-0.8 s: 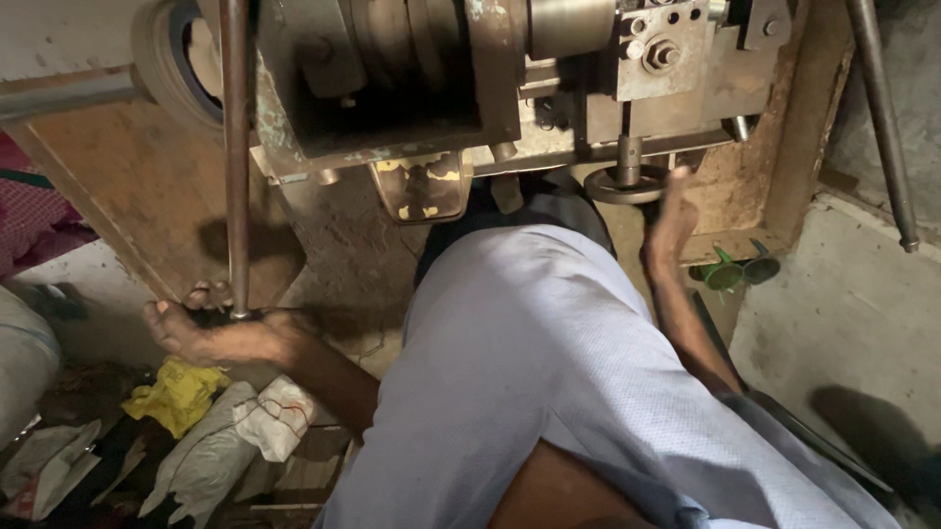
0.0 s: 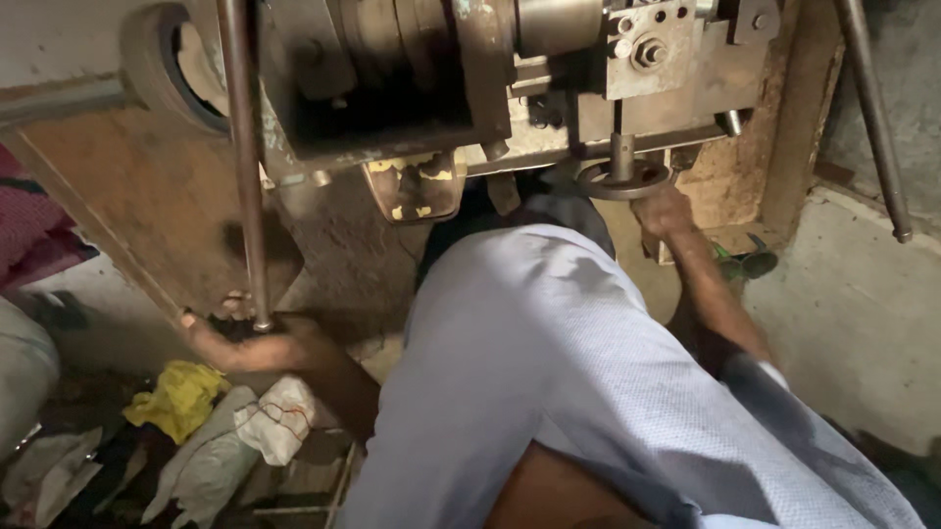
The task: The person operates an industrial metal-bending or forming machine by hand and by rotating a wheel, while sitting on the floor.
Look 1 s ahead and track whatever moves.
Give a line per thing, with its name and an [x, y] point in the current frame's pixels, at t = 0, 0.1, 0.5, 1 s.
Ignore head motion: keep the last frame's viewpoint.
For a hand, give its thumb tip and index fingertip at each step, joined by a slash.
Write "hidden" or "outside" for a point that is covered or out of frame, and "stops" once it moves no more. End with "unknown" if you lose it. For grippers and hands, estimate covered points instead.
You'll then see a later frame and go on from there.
left hand: [266, 319]/[194, 326] [276, 318]/[192, 328] [253, 319]/[179, 313] [267, 312]/[181, 306]
right hand: [621, 192]/[628, 187] [615, 189]/[619, 186] [630, 193]/[632, 182] [703, 168]/[656, 185]

